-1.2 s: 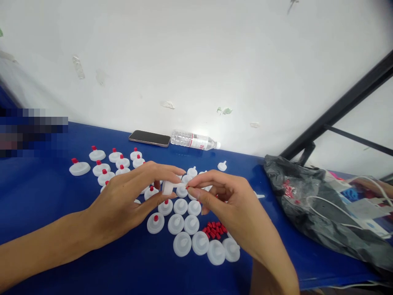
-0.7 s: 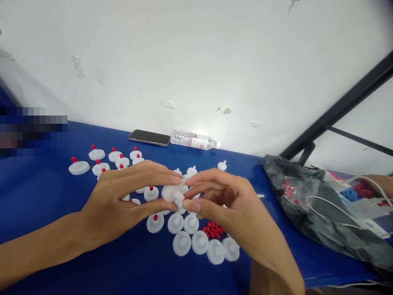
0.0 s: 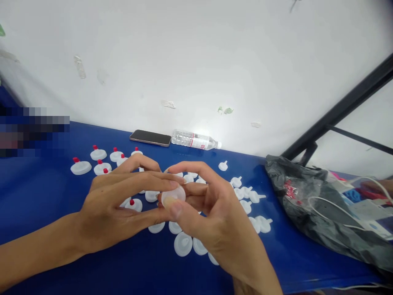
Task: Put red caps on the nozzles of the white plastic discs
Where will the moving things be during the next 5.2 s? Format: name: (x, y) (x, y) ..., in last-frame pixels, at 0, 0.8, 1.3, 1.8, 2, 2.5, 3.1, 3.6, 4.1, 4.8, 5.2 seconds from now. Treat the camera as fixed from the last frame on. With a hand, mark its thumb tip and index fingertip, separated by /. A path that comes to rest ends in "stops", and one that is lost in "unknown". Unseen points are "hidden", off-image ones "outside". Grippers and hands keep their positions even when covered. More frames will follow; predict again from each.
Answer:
white plastic disc with nozzle: (173, 197) (171, 190) (168, 187) stops
white plastic disc with nozzle: (177, 174) (177, 174) (177, 174) (179, 168) (173, 155) (157, 158) (153, 172) (167, 176) (168, 185) (168, 192) (162, 163)
small red cap: hidden (174, 191) (169, 180) stops
small red cap: hidden hidden hidden hidden hidden hidden hidden (187, 176) (180, 170) (173, 163) (169, 160)
left hand: (178, 204)/(183, 189) (172, 187)/(174, 187) (168, 178)/(176, 178) (184, 164)/(177, 163) (174, 151)/(164, 156) (165, 153)/(165, 158) (178, 177)/(169, 175) (175, 184)/(173, 167) (172, 185)/(175, 179) unknown
right hand: (151, 209)/(161, 176) (194, 154)/(188, 157) (205, 173)/(198, 175) (212, 199)/(201, 203) (211, 199)/(203, 200) (210, 199)/(203, 203) (201, 190)/(195, 193) (185, 178)/(183, 179) (180, 181)/(179, 173) (161, 207)/(168, 174) (185, 164)/(192, 154)

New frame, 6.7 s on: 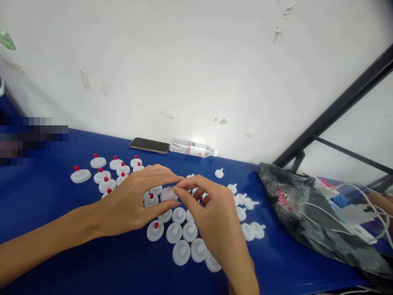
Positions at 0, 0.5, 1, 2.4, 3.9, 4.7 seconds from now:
white plastic disc with nozzle: (169, 196) (160, 180) (169, 185) (169, 193) (183, 196) (181, 198)
small red cap: hidden hidden (202, 199) hidden hidden (181, 193)
left hand: (178, 198)/(186, 182) (168, 175)/(175, 178) (176, 191)/(183, 170) (175, 198)/(186, 183) (166, 185)/(181, 186) (178, 212)/(188, 217)
right hand: (179, 188)/(173, 190) (219, 229)/(210, 230) (206, 203)/(200, 207) (184, 188)/(186, 184) (185, 185)/(181, 191) (216, 213)/(211, 218)

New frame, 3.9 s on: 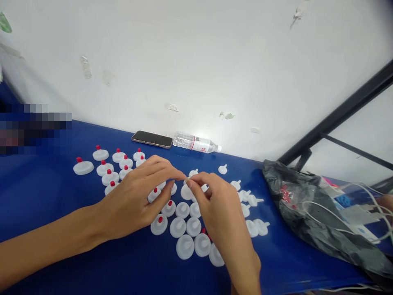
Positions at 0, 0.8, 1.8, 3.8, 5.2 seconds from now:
white plastic disc with nozzle: (182, 210) (184, 210) (183, 194) (189, 209) (186, 209)
small red cap: hidden (216, 206) (209, 200) hidden (187, 205)
left hand: (171, 180)/(186, 181) (182, 207)/(192, 212) (180, 190)/(179, 195) (186, 237)/(193, 215) (185, 203)/(189, 207)
right hand: (189, 181)/(185, 186) (219, 209)/(214, 213) (213, 202)/(207, 205) (162, 262)/(168, 163) (212, 210)/(209, 222)

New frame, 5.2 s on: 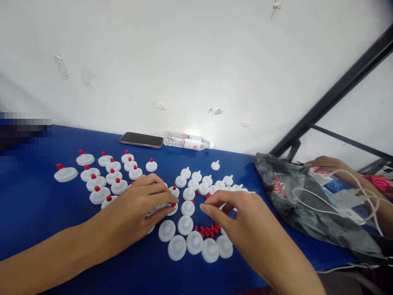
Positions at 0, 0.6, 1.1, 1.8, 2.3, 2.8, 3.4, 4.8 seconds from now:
white plastic disc with nozzle: (167, 230) (167, 230) (169, 230) (163, 198) (158, 195) (158, 198) (164, 188) (161, 218)
small red cap: hidden hidden hidden (181, 213) (179, 212) hidden hidden (162, 233)
left hand: (173, 203)/(178, 206) (171, 203)/(176, 207) (167, 221)/(167, 233) (165, 194)/(176, 194) (157, 194)/(176, 188) (158, 197)/(176, 192) (169, 192)/(171, 176) unknown
right hand: (202, 207)/(199, 219) (209, 227)/(202, 234) (204, 206)/(199, 213) (194, 209)/(186, 210) (187, 207)/(180, 216) (186, 215)/(177, 220) (178, 178)/(170, 179) outside/(136, 189)

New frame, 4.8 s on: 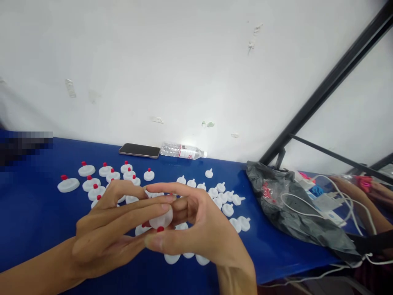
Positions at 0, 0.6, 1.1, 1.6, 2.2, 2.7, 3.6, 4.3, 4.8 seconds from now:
white plastic disc with nozzle: (160, 216) (165, 218) (162, 237) stops
white plastic disc with nozzle: (172, 256) (172, 256) (172, 256) (172, 256) (171, 245) (169, 226) (170, 221) (165, 208) (165, 205)
small red cap: (160, 229) (171, 216) (167, 223) (162, 231) stops
small red cap: hidden hidden hidden hidden hidden hidden hidden (186, 190) (178, 199)
right hand: (132, 280)/(139, 195) (185, 195)/(180, 201) (198, 228)/(191, 234) (196, 233)/(190, 236) (187, 235)/(181, 236) (196, 231)/(187, 232) (203, 238)/(190, 232) (184, 189)/(180, 174) (170, 198)/(175, 185)

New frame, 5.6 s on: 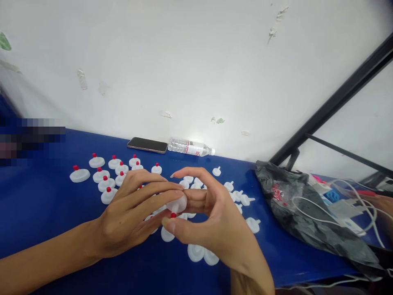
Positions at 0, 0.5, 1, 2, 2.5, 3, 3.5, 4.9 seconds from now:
white plastic disc with nozzle: (177, 203) (170, 182) (161, 175) hidden hidden hidden (164, 171) (164, 171)
white plastic disc with nozzle: hidden hidden hidden (206, 197) (177, 204) (175, 191) (175, 193) (174, 214)
small red cap: (173, 216) (172, 176) (154, 172) hidden hidden hidden hidden (157, 175)
left hand: (168, 205)/(177, 197) (172, 187)/(174, 174) (167, 174)/(163, 166) (160, 183)/(170, 187) (174, 206)/(185, 186) (171, 194)/(180, 182) (175, 196)/(181, 185) (179, 219)/(181, 206)
right hand: (151, 244)/(169, 179) (189, 171)/(195, 161) (195, 172)/(193, 168) (211, 192)/(205, 192) (184, 196)/(183, 203) (208, 206)/(205, 202) (212, 204)/(206, 208) (168, 225)/(167, 180)

